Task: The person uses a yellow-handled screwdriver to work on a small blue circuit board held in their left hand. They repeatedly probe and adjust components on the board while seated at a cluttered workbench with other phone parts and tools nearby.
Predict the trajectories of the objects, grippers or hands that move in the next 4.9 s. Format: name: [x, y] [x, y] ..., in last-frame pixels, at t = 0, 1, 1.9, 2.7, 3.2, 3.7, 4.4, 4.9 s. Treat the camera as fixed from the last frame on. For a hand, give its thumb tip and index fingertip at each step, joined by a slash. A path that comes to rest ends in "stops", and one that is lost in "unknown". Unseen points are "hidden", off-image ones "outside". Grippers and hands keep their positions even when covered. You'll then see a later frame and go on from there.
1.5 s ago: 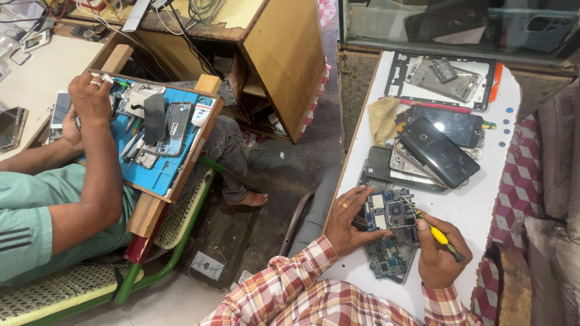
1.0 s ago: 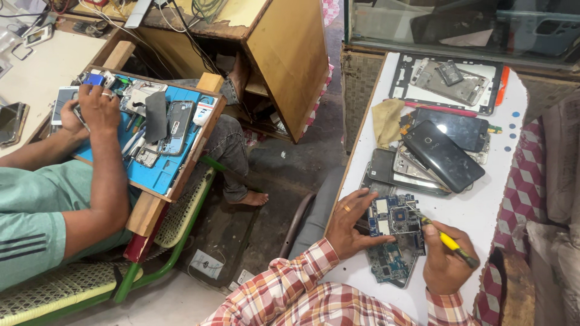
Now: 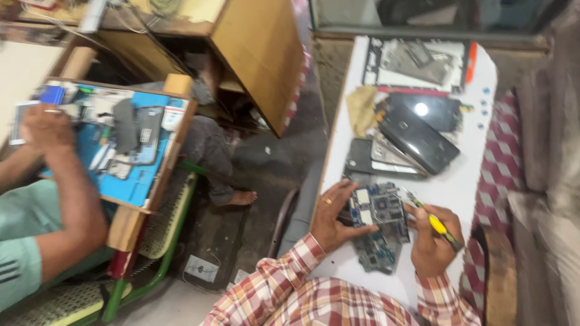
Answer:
small blue circuit board: [377, 206] [381, 211] [382, 209] [382, 210] [379, 203] [384, 206] [386, 211] [387, 214]
yellow-handled screwdriver: [437, 224] [428, 225] [427, 225] [427, 229] [419, 241] [399, 240] [410, 239] [414, 238]
left hand: [373, 232]/[356, 183] [375, 243]/[357, 187] [375, 237]/[358, 191] [366, 224]/[360, 189] [362, 217]/[355, 183] [364, 219]/[364, 187] [375, 237]/[364, 188] [374, 235]/[364, 193]
right hand: [422, 212]/[425, 207] [409, 222]/[409, 210] [409, 221]/[410, 208] [407, 222]/[409, 210] [413, 233]/[413, 215] [386, 234]/[387, 223] [396, 233]/[394, 225] [399, 230]/[396, 222]

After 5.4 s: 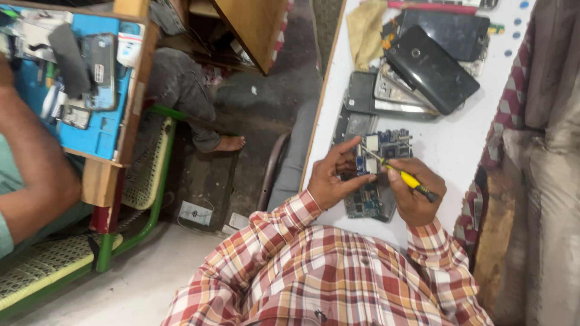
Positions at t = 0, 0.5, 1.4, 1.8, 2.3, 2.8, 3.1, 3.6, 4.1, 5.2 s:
yellow-handled screwdriver: [409, 179] [408, 179] [430, 177] [431, 173] [430, 176] [449, 168] [442, 165] [439, 166] [432, 173] [403, 184]
right hand: [394, 172]/[394, 164] [392, 172]/[391, 163] [418, 166]/[417, 159] [420, 161]/[421, 153] [418, 162]/[421, 156] [440, 158]/[443, 148] [432, 155]/[432, 147] [427, 155]/[426, 147] [415, 164]/[419, 155] [386, 178]/[387, 169]

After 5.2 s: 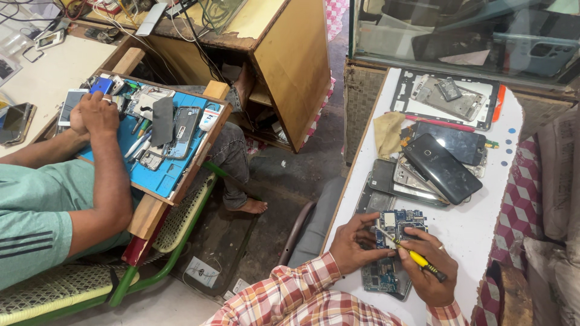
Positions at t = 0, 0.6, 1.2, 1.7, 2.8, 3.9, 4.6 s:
yellow-handled screwdriver: [418, 258] [421, 255] [423, 260] [425, 258] [423, 256] [438, 259] [436, 251]
left hand: [388, 255]/[379, 213] [390, 257]/[379, 216] [390, 257]/[379, 216] [390, 257]/[379, 216] [390, 257]/[378, 217] [389, 255]/[377, 214] [379, 252]/[367, 209]
right hand: [402, 251]/[403, 242] [406, 250]/[408, 242] [408, 252]/[408, 244] [409, 251]/[409, 245] [409, 250]/[409, 242] [426, 251]/[423, 242] [426, 242]/[422, 234]

